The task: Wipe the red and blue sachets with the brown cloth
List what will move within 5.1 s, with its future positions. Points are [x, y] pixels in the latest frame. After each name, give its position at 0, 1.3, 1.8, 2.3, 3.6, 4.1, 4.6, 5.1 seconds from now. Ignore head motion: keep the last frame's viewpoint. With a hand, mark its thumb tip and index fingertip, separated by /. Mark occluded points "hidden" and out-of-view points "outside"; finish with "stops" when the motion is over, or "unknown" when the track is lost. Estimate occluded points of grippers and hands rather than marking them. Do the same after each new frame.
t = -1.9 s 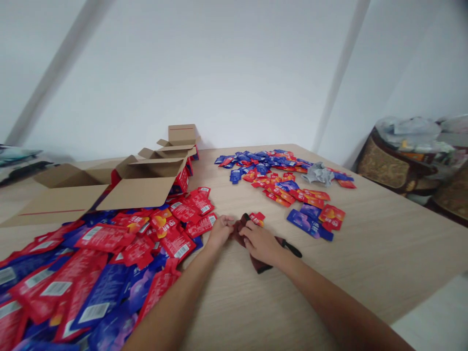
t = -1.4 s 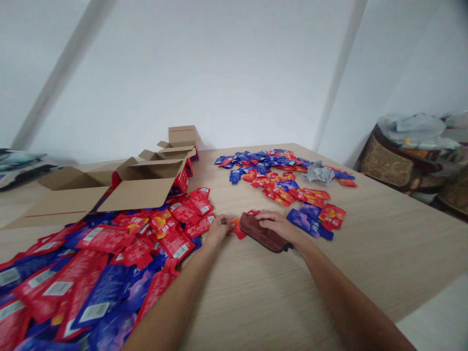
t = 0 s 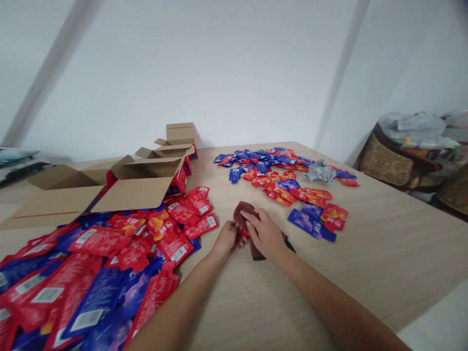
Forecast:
brown cloth: [253, 230] [266, 229] [265, 229] [267, 222] [265, 219] [267, 226] stops
red sachet: [244, 234] [174, 197] hidden hidden hidden hidden hidden hidden
red sachet: [262, 181] [262, 181] [262, 181] [257, 191] [245, 225] [246, 229] [172, 211] [171, 205]
left hand: [243, 225]/[245, 229] [169, 198]/[171, 187] [242, 184]/[245, 185] [251, 193]/[254, 198] [235, 226]/[237, 237] [236, 227]/[237, 239] [173, 212]/[171, 215] [177, 210]/[175, 204]
right hand: [250, 225]/[242, 213] [259, 223]/[255, 216] [258, 221]/[254, 214] [263, 212]/[259, 202] [261, 215]/[256, 204] [262, 219]/[259, 217] [260, 220]/[257, 215] [259, 221]/[256, 215]

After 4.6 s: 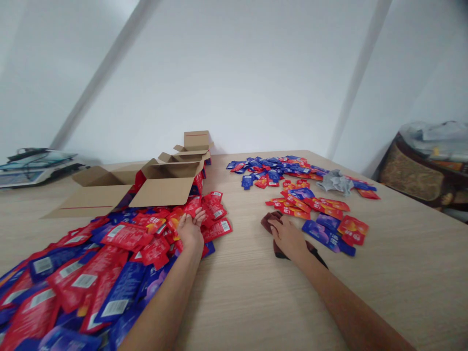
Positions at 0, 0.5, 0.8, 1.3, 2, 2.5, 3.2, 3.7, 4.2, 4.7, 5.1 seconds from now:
brown cloth: [279, 237] [278, 236] [278, 234] [286, 230] [281, 232] [271, 242] [278, 231] [276, 236] stops
red sachet: [277, 203] [277, 203] [277, 203] [277, 198] [258, 233] [250, 236] [255, 227] [258, 234] [255, 231] [194, 214] [193, 209]
left hand: [192, 213]/[190, 216] [196, 211]/[194, 206] [251, 207]/[252, 206] [267, 201]/[267, 201] [243, 237]/[242, 240] [245, 235]/[243, 232] [248, 233]/[251, 247] [251, 236]/[251, 252] [247, 233]/[245, 250] [191, 217]/[192, 219] [196, 216]/[195, 213]
right hand: [274, 227]/[270, 221] [273, 227]/[269, 222] [273, 227]/[268, 223] [281, 221]/[277, 216] [273, 228]/[269, 225] [263, 237]/[256, 232] [275, 223]/[269, 212] [270, 228]/[265, 225] [273, 230]/[268, 227] [273, 228]/[268, 223] [272, 227]/[267, 222]

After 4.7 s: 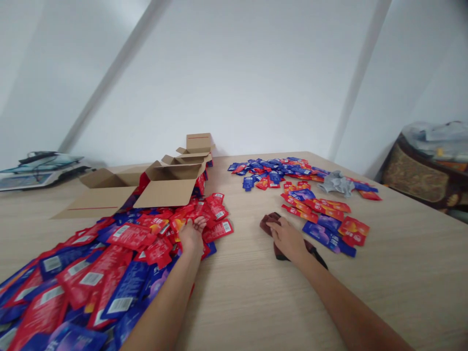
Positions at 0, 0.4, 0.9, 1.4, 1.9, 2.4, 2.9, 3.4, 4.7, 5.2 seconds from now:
brown cloth: [279, 237] [279, 237] [291, 231] [274, 262] [277, 238] [281, 233] [271, 239] [273, 244] [280, 239] [281, 239]
red sachet: [298, 214] [298, 214] [300, 210] [259, 229] [258, 235] [270, 230] [261, 239] [261, 242] [257, 233] [258, 234]
left hand: [193, 217]/[194, 219] [198, 216]/[197, 214] [227, 221]/[228, 217] [238, 226]/[237, 222] [253, 246]/[247, 233] [256, 246]/[253, 234] [256, 243]/[256, 237] [255, 245]/[256, 237] [245, 234]/[245, 240] [245, 234]/[246, 241]
right hand: [273, 229]/[269, 224] [272, 228]/[268, 223] [291, 218]/[298, 207] [266, 255]/[253, 242] [273, 229]/[268, 211] [280, 227]/[275, 219] [271, 225]/[262, 217] [267, 233]/[262, 225] [276, 228]/[271, 221] [277, 229]/[272, 223]

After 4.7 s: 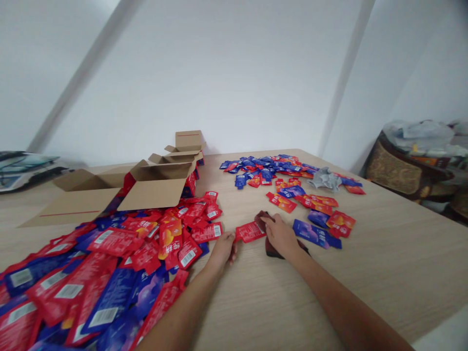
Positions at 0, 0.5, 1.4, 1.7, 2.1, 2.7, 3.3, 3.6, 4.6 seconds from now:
brown cloth: [271, 236] [272, 236] [277, 242] [279, 225] [272, 244] [274, 241] [273, 240] [273, 240] [276, 262]
red sachet: [249, 232] [250, 233] [253, 233] [256, 228] [252, 234] [251, 235] [180, 214] [184, 207] [184, 207]
red sachet: [282, 202] [282, 202] [282, 202] [282, 202] [282, 202] [282, 202] [282, 202] [282, 202] [242, 233]
left hand: [237, 233]/[237, 240] [237, 233]/[238, 240] [238, 235]/[238, 241] [239, 235]/[242, 231] [242, 236]/[239, 236] [239, 232]/[237, 237] [184, 216]/[179, 216] [186, 215]/[183, 210] [229, 237]/[227, 230]
right hand: [268, 225]/[262, 219] [268, 227]/[264, 221] [272, 229]/[268, 225] [281, 214]/[277, 204] [266, 228]/[262, 221] [270, 229]/[266, 225] [268, 228]/[263, 224] [268, 228]/[264, 223] [263, 254]/[244, 237]

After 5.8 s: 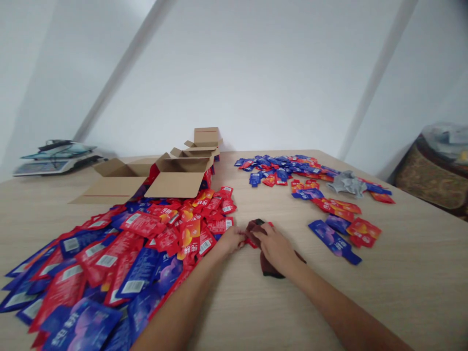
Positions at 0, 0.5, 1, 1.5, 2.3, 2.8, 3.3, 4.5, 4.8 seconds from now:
brown cloth: [268, 251] [276, 242] [292, 229] [285, 236] [284, 239] [283, 239] [287, 241] [274, 235] [274, 237]
red sachet: [253, 239] [256, 233] [261, 230] [262, 233] [253, 224] [186, 205] stops
blue sachet: [332, 241] [332, 241] [332, 241] [332, 241] [332, 241] [332, 241] [338, 242] [256, 241] [257, 242]
left hand: [249, 237]/[246, 243] [249, 234]/[245, 241] [242, 231]/[247, 229] [250, 239]/[248, 231] [249, 227]/[245, 231] [196, 207]/[191, 208] [212, 208]/[211, 204] [252, 235]/[250, 229] [256, 248]/[250, 239]
right hand: [265, 241]/[254, 232] [272, 234]/[262, 228] [296, 215]/[290, 205] [281, 225]/[277, 221] [281, 226]/[275, 221] [279, 227]/[273, 219] [301, 226]/[308, 227] [269, 236]/[257, 227] [271, 235]/[261, 226]

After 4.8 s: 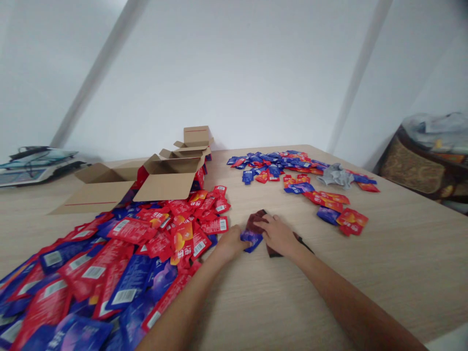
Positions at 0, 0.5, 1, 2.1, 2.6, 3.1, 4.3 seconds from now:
brown cloth: [268, 233] [279, 226] [266, 244] [278, 228] [263, 240] [268, 232] [273, 227]
blue sachet: [252, 240] [257, 242] [254, 246] [257, 231] [248, 237] [250, 232] [169, 211]
left hand: [251, 245]/[245, 238] [249, 238]/[243, 247] [250, 241]/[244, 234] [242, 239]/[249, 227] [245, 230]/[247, 243] [247, 232]/[250, 244] [173, 212]/[182, 202]
right hand: [265, 232]/[255, 223] [278, 223]/[270, 211] [259, 240]/[253, 227] [276, 222]/[271, 213] [260, 236]/[248, 225] [264, 231]/[255, 223] [265, 224]/[263, 209]

